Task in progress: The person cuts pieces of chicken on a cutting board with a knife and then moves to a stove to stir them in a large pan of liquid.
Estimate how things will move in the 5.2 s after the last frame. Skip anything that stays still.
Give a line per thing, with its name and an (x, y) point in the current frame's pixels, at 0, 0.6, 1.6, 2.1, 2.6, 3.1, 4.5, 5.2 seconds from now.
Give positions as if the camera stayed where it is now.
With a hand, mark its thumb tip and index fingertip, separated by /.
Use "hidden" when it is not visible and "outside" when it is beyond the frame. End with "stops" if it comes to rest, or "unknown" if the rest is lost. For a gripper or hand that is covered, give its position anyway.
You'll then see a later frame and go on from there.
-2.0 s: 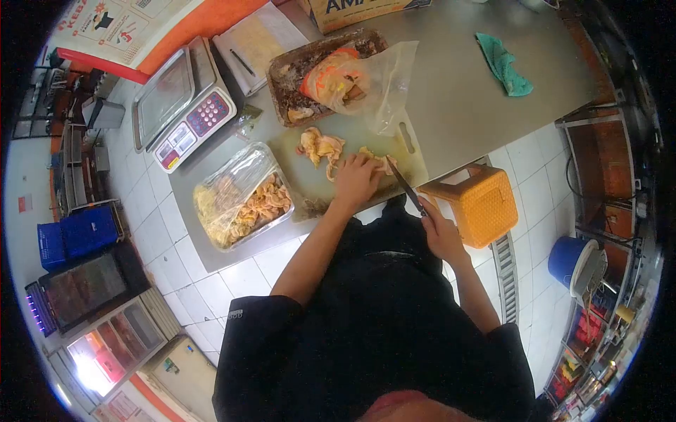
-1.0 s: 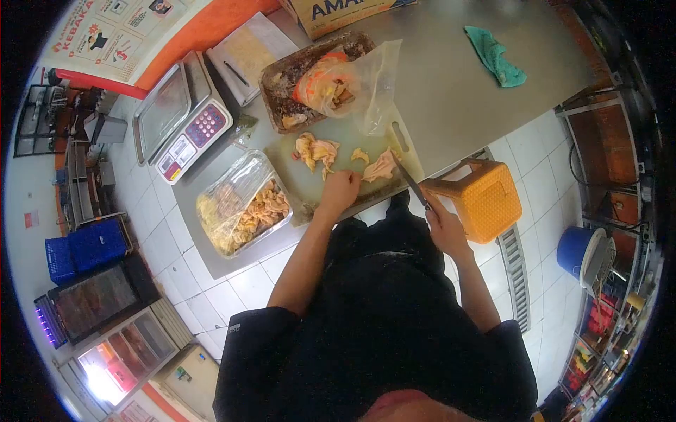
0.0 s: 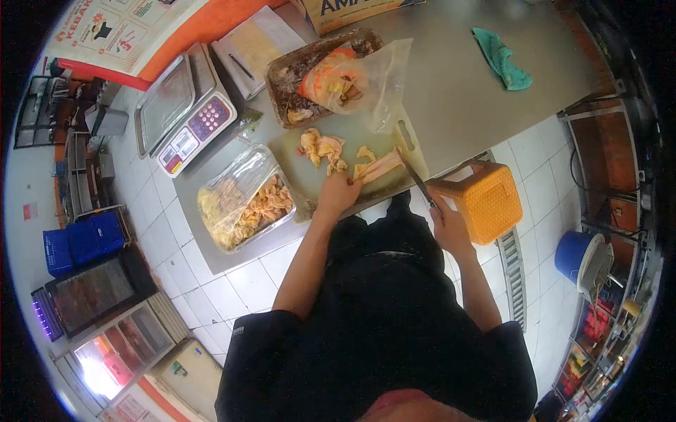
kitchen knife: (417, 180) (385, 192) (392, 190) (400, 176) (406, 184) (399, 188) (383, 183) (403, 184)
left hand: (357, 181)/(349, 188) (365, 184)/(362, 179) (359, 177)/(356, 170) (332, 194)/(327, 191) (372, 178)/(368, 174) (376, 176)/(374, 172) (368, 181)/(366, 176) (360, 172)/(354, 161)
right hand: (433, 211)/(430, 188) (409, 221)/(401, 200) (416, 217)/(409, 194) (419, 204)/(415, 182) (425, 213)/(420, 190) (420, 217)/(414, 193) (408, 212)/(399, 191) (427, 215)/(419, 196)

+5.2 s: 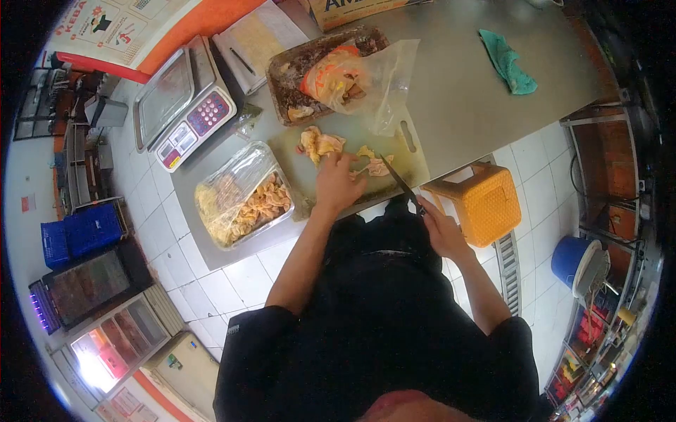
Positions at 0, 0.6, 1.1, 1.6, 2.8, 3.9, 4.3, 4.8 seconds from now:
kitchen knife: (404, 186) (426, 173) (416, 179) (371, 190) (358, 195) (357, 164) (381, 192) (386, 196)
left hand: (360, 172)/(355, 161) (384, 156)/(378, 159) (352, 172)/(350, 157) (347, 180)/(343, 176) (324, 186)/(324, 183) (358, 174)/(356, 173) (353, 172)/(352, 171) (363, 191)/(361, 185)
right hand: (426, 218)/(419, 199) (439, 205)/(438, 183) (431, 207)/(428, 185) (392, 214)/(383, 193) (389, 219)/(377, 201) (374, 190)/(368, 169) (404, 223)/(396, 200) (410, 224)/(402, 203)

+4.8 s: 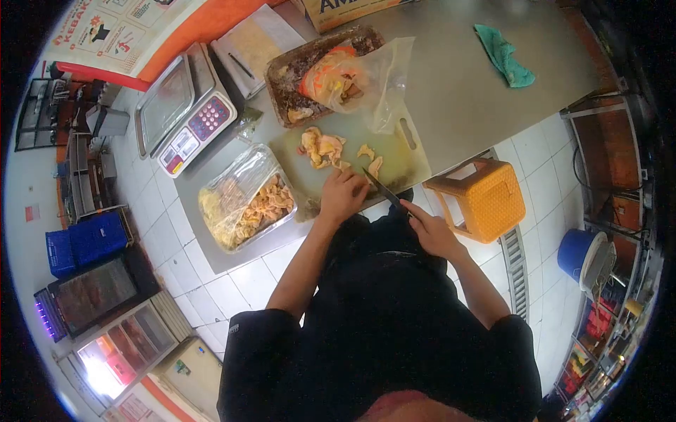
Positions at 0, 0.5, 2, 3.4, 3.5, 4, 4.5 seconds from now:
kitchen knife: (388, 193) (383, 191) (378, 172) (416, 163) (417, 160) (423, 160) (427, 168)
smaller piece of raw chicken skin: (375, 167) (375, 167) (374, 163) (338, 172) (292, 180) (288, 186) hidden
left hand: (365, 189)/(363, 183) (366, 189)/(364, 183) (372, 176)/(370, 173) (340, 176)/(342, 170) (297, 181)/(299, 177) (285, 189)/(285, 181) (280, 179)/(276, 177)
right hand: (413, 221)/(405, 200) (409, 221)/(399, 200) (400, 199)/(391, 178) (433, 193)/(428, 173) (436, 195)/(432, 173) (442, 198)/(439, 174) (441, 207)/(441, 184)

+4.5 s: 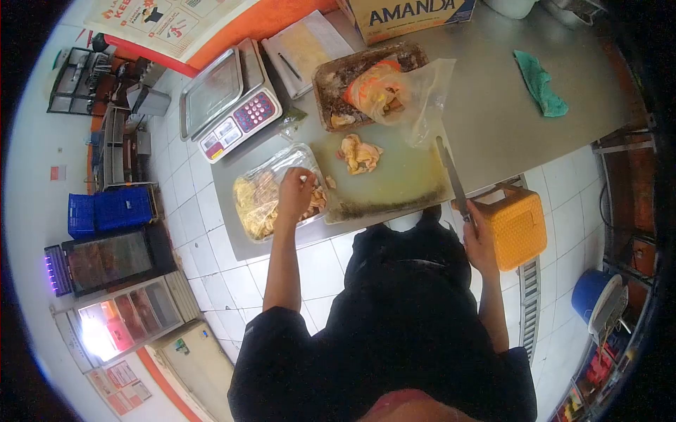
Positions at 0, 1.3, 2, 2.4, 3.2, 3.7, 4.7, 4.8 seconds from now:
kitchen knife: (456, 187) (454, 186) (428, 188) (404, 194) (418, 198) (431, 190) (380, 172) (380, 172)
larger piece of raw chicken skin: (360, 154) (389, 152) (424, 169) (419, 168) (418, 168) (411, 168) stops
left hand: (317, 178)/(313, 176) (383, 141)/(391, 140) (397, 181)/(393, 176) (378, 186)/(376, 181) (368, 183)/(364, 183) (383, 176)/(382, 175) (380, 182)/(378, 180) (381, 182)/(378, 181)
right hand: (465, 225)/(468, 204) (460, 213)/(461, 206) (439, 217)/(440, 197) (423, 221)/(416, 196) (434, 225)/(429, 203) (444, 217)/(442, 195) (400, 204)/(389, 178) (401, 204)/(388, 179)

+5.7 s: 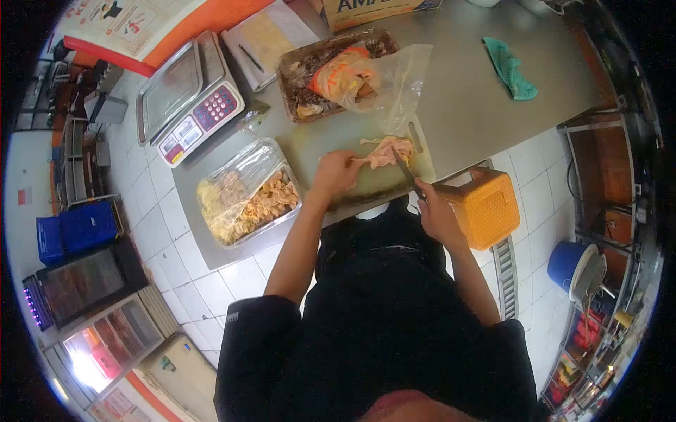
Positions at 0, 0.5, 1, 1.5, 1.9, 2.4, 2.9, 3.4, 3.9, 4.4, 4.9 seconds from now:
kitchen knife: (409, 175) (410, 178) (425, 169) (404, 177) (405, 177) (375, 185) (362, 171) (382, 189) (383, 176) (390, 184) (374, 177)
left hand: (359, 164)/(359, 160) (335, 190)/(337, 183) (393, 151)/(398, 155) (366, 170)/(357, 178) (354, 173)/(350, 169) (357, 175)/(356, 170) (359, 179)/(357, 174) (353, 176)/(348, 171) (370, 171)/(369, 168) (367, 169)/(364, 165) (356, 180)/(356, 177)
right hand: (421, 202)/(420, 179) (422, 205)/(421, 183) (433, 200)/(436, 177) (418, 206)/(416, 184) (417, 202)/(414, 181) (393, 211)/(386, 190) (384, 202)/(372, 176) (412, 225)/(401, 200) (402, 206)/(394, 184) (411, 213)/(400, 189) (392, 206)/(383, 181)

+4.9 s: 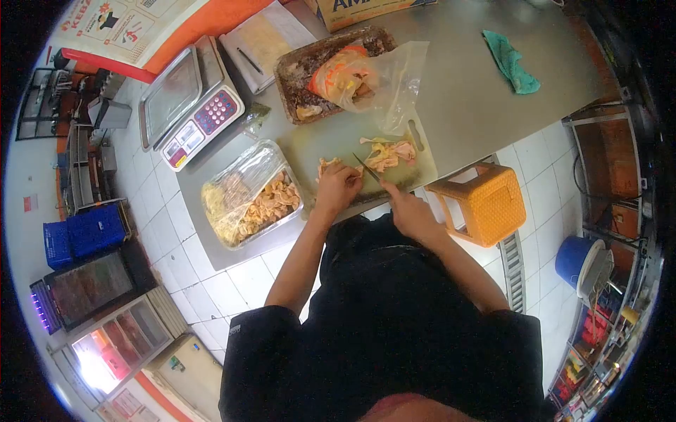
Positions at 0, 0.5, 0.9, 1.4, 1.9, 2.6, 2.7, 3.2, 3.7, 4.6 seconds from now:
kitchen knife: (375, 176) (370, 171) (396, 192) (408, 172) (428, 159) (390, 179) (390, 180) (381, 176) (397, 187) (391, 181)
left hand: (357, 180)/(357, 177) (349, 180)/(348, 177) (333, 176)/(327, 171) (377, 158)/(369, 155) (389, 148)/(386, 148) (371, 177)/(365, 175) (372, 175)/(366, 172) (368, 174)/(366, 173) (344, 177)/(340, 176) (372, 174)/(371, 168)
right hand: (393, 205)/(384, 181) (391, 199)/(376, 173) (426, 223)/(412, 198) (422, 201)/(418, 179) (436, 189)/(436, 165) (410, 208)/(401, 186) (409, 208)/(400, 186) (400, 197)/(389, 178) (422, 217)/(410, 196) (408, 208)/(402, 186)

